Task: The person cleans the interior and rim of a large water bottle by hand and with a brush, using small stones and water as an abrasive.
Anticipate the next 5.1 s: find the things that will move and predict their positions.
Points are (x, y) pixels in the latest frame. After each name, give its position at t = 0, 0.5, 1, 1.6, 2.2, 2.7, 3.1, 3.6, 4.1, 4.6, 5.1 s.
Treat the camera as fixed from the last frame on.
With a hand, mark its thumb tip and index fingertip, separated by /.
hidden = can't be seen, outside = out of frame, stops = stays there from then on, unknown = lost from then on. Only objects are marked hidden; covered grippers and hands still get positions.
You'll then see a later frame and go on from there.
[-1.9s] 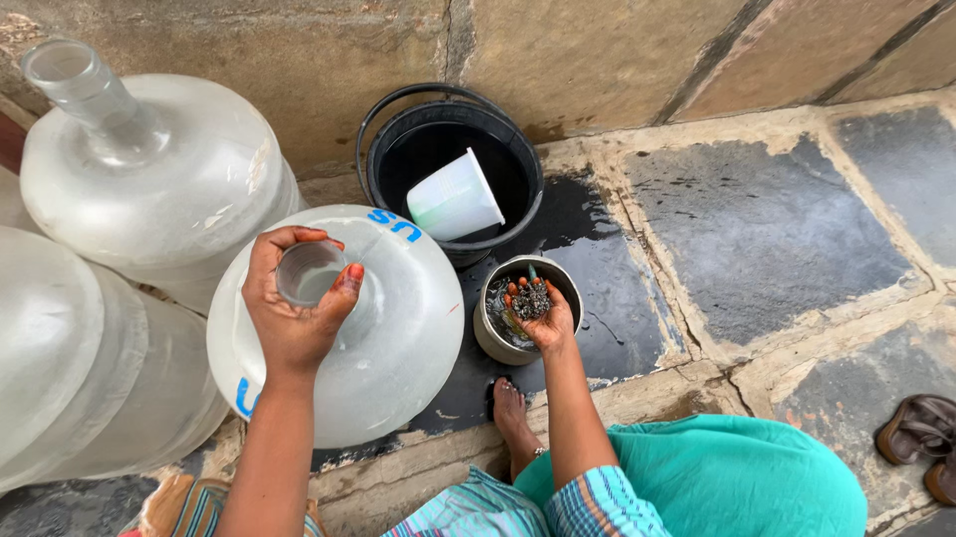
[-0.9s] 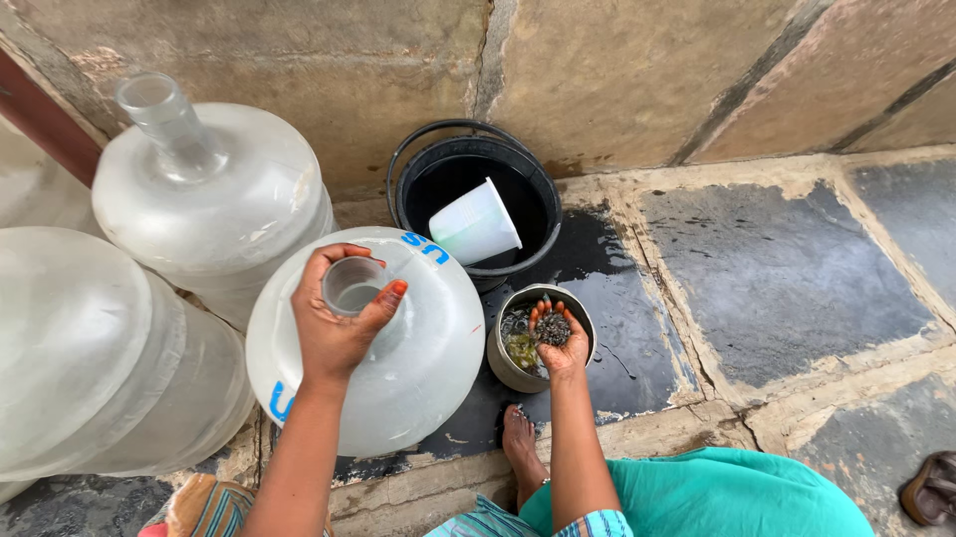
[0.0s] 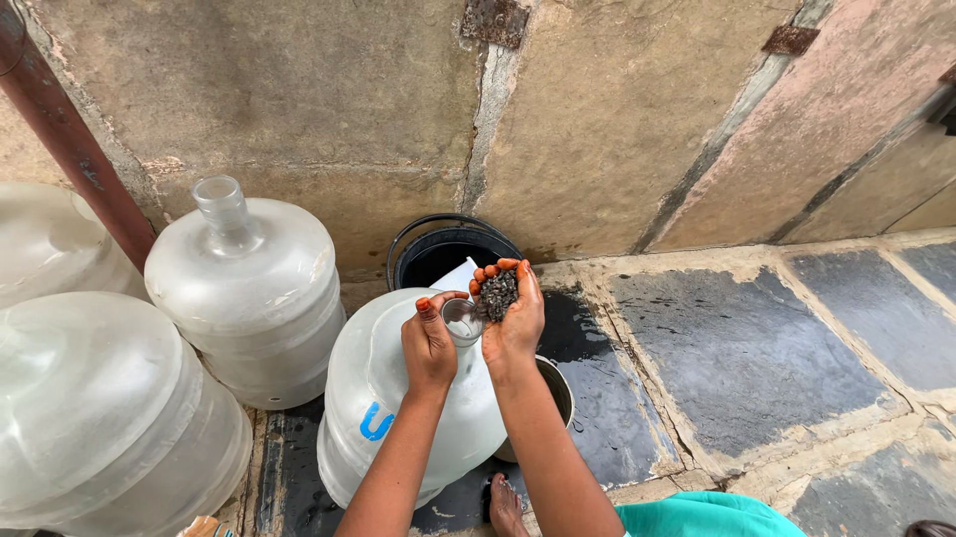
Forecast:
large clear water bottle with blue US lettering: (411, 400) (411, 394) (418, 390) (372, 356) (364, 357) (355, 368) (352, 370) (354, 373) (357, 382) (424, 394) (432, 393)
handful of small dark stones: (497, 294) (488, 290) (522, 288) hidden hidden hidden hidden hidden hidden hidden hidden
handful of small dark stones: hidden hidden hidden hidden hidden hidden (513, 395) (519, 396) (528, 390) (555, 353) (542, 307)
left hand: (422, 300)/(465, 299) (428, 299)/(462, 295) (435, 302)/(472, 300) (321, 302)/(378, 308) (301, 308)/(356, 316) (297, 307)/(355, 312) (295, 307)/(353, 311) (300, 306)/(355, 312) (306, 308)/(362, 314) (457, 308)/(481, 313) (490, 304)/(506, 307)
right hand: (529, 264)/(506, 267) (525, 253)/(483, 269) (561, 262)/(528, 269) (474, 405)/(481, 404) (474, 420)/(485, 395) (477, 422)/(476, 429) (524, 371)/(512, 376) (532, 381)/(525, 374) (537, 371)/(528, 363) (572, 343)/(568, 331) (573, 290)/(553, 279)

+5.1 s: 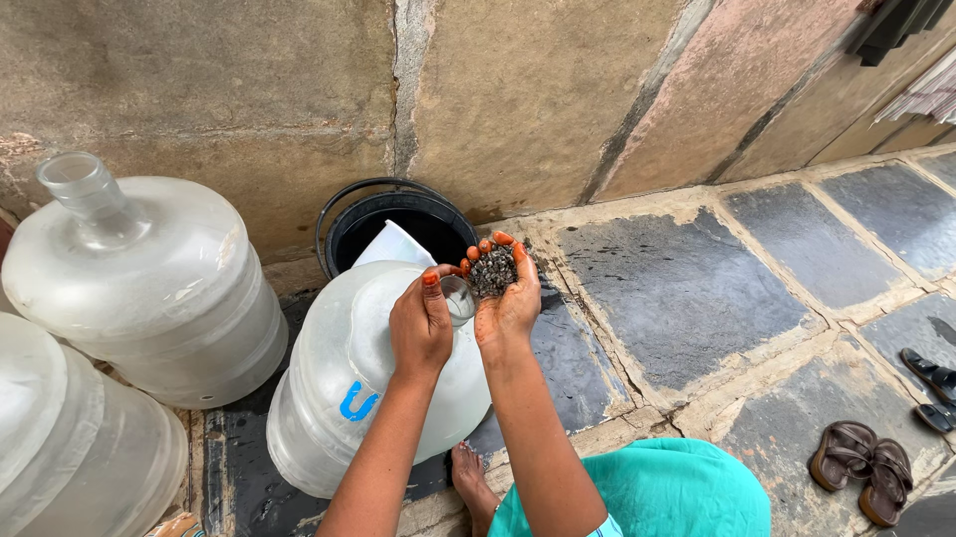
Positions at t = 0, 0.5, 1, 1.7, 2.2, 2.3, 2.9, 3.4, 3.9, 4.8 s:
large clear water bottle with blue US lettering: (379, 376) (374, 376) (374, 377) (380, 372) (338, 354) (312, 354) (289, 347) (278, 352) (260, 359) (255, 363)
left hand: (433, 274)/(453, 274) (440, 274)/(447, 268) (441, 275)/(451, 269) (438, 275)/(454, 274) (315, 315)/(367, 301) (256, 318)/(317, 305) (183, 314)/(258, 305) stops
right hand: (523, 249)/(501, 239) (520, 245)/(499, 235) (515, 245)/(484, 245) (545, 246)/(529, 245) (476, 355)/(486, 340) (468, 356)/(483, 334) (466, 364)/(472, 349) (482, 412)/(483, 394) (500, 383)/(497, 376) (486, 368)/(474, 361)

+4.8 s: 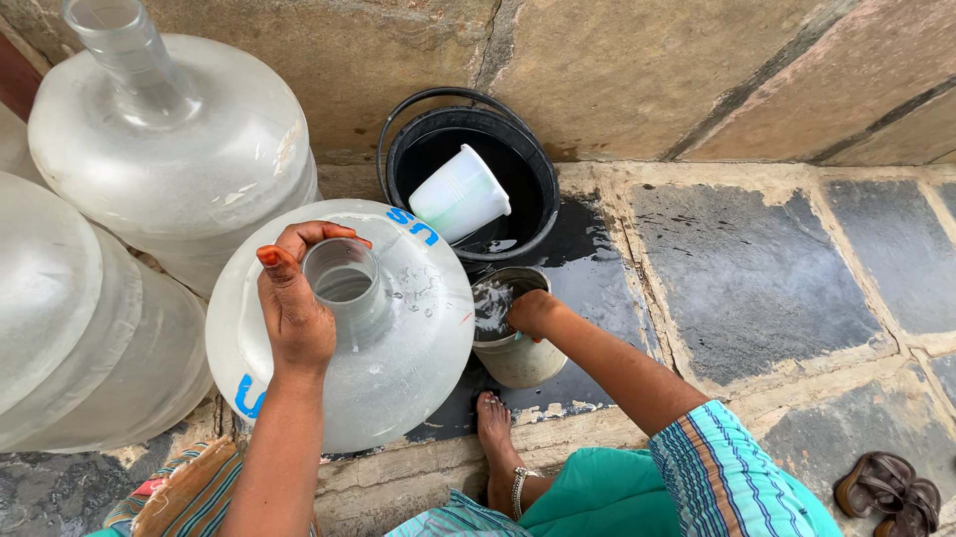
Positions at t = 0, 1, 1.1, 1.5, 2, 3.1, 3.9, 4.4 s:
large clear water bottle with blue US lettering: (342, 325) (343, 323) (344, 323) (344, 323) (344, 326) (352, 354) (402, 365) (400, 377)
small steel pot: (515, 328) (509, 323) (510, 323) (510, 323) (511, 325) (560, 389) stops
purple and teal toothbrush: hidden hidden hidden hidden hidden (571, 361) (528, 253) (492, 263)
left hand: (265, 262)/(346, 242) (263, 261)/(346, 243) (263, 262)/(346, 242) (265, 262)/(346, 242) (262, 260)/(346, 243) (420, 271)/(356, 244) (483, 321)/(459, 266) (478, 331)/(451, 277)
right hand: (541, 338)/(529, 328) (492, 308)/(489, 300) (481, 310)/(475, 295) (463, 319)/(457, 295) (460, 318)/(452, 296) (553, 373)/(558, 361) (502, 256)/(525, 257) (457, 270)/(485, 263)

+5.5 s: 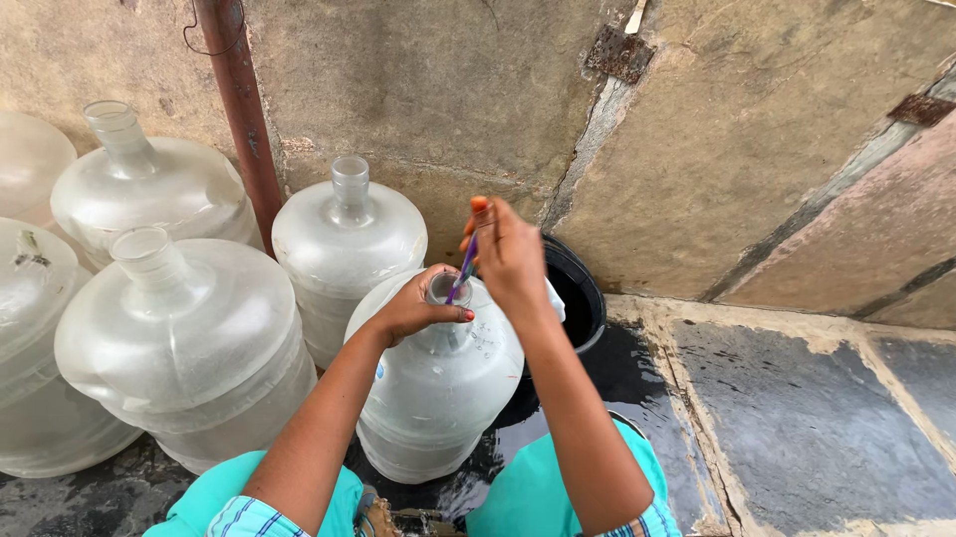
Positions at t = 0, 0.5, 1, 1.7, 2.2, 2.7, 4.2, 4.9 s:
purple and teal toothbrush: (466, 265) (477, 266) (479, 266) (476, 269) (485, 259) (492, 256) (468, 287) (462, 289)
left hand: (468, 321)/(464, 288) (465, 322)/(460, 290) (464, 322)/(462, 287) (465, 322)/(464, 286) (463, 320)/(462, 284) (464, 322)/(461, 284) (385, 479)/(345, 439) (370, 379)/(347, 306)
right hand: (479, 210)/(469, 211) (489, 244)/(485, 246) (500, 241)/(490, 239) (489, 241)/(484, 247) (508, 228)/(499, 243) (520, 220)/(506, 238) (474, 266)/(468, 272) (464, 267)/(458, 274)

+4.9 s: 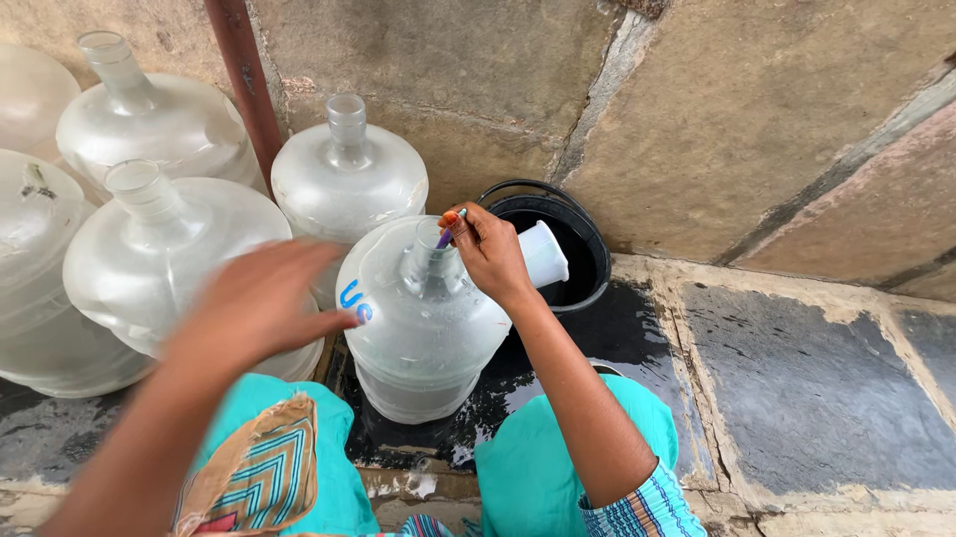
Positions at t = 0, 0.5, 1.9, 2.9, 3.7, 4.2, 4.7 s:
purple and teal toothbrush: (447, 237) (468, 208) (434, 234) (471, 206) (443, 242) (439, 248) (444, 222)
left hand: (351, 325)/(328, 253) (456, 270)/(451, 230) (455, 268)/(446, 238) (453, 297)/(456, 240) (451, 294)/(454, 226) (447, 294)/(454, 233) (445, 292)/(456, 242)
right hand: (448, 215)/(444, 222) (491, 168)/(485, 186) (441, 202)/(439, 209) (488, 155)/(482, 180) (445, 196)/(443, 204) (442, 199)/(441, 207) (467, 167)/(458, 175)

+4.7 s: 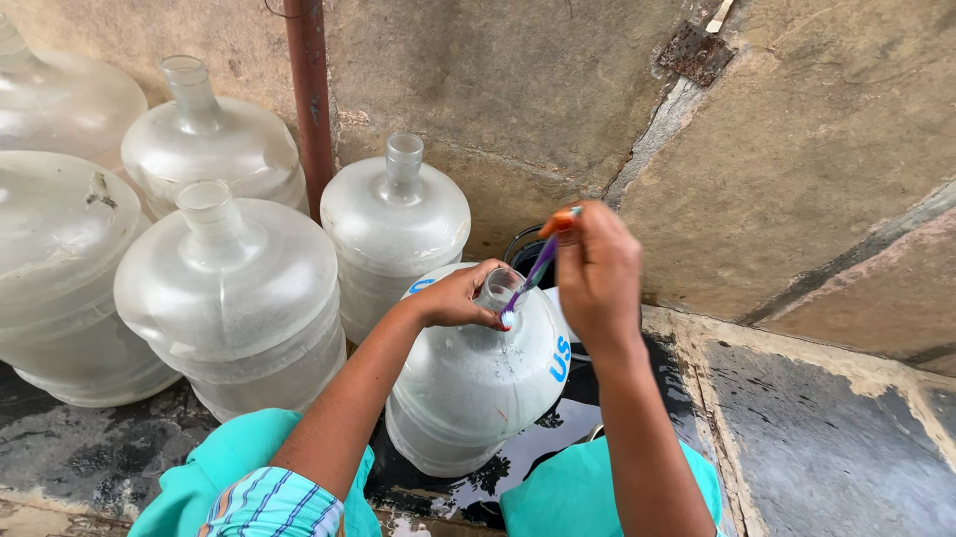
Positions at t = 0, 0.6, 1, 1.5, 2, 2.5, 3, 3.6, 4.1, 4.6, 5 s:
purple and teal toothbrush: (538, 268) (515, 279) (509, 283) (509, 286) (521, 270) (521, 273) (515, 283) (534, 264) (553, 259) (503, 280) (515, 289)
left hand: (506, 330)/(518, 282) (509, 333)/(517, 276) (510, 334)/(515, 274) (512, 334)/(513, 272) (512, 330)/(517, 281) (525, 342)/(507, 276) (498, 343)/(508, 272) (473, 321)/(508, 280) (470, 319)/(503, 275) (473, 322)/(499, 268) (485, 337)/(507, 271)
right hand: (568, 219)/(556, 225) (524, 236)/(519, 240) (512, 238)/(510, 246) (504, 253)/(507, 256) (535, 226)/(527, 254) (533, 230)/(526, 258) (516, 245)/(513, 269) (563, 227)/(554, 242) (596, 215)/(580, 237) (512, 239)/(507, 261) (510, 246)/(510, 274)

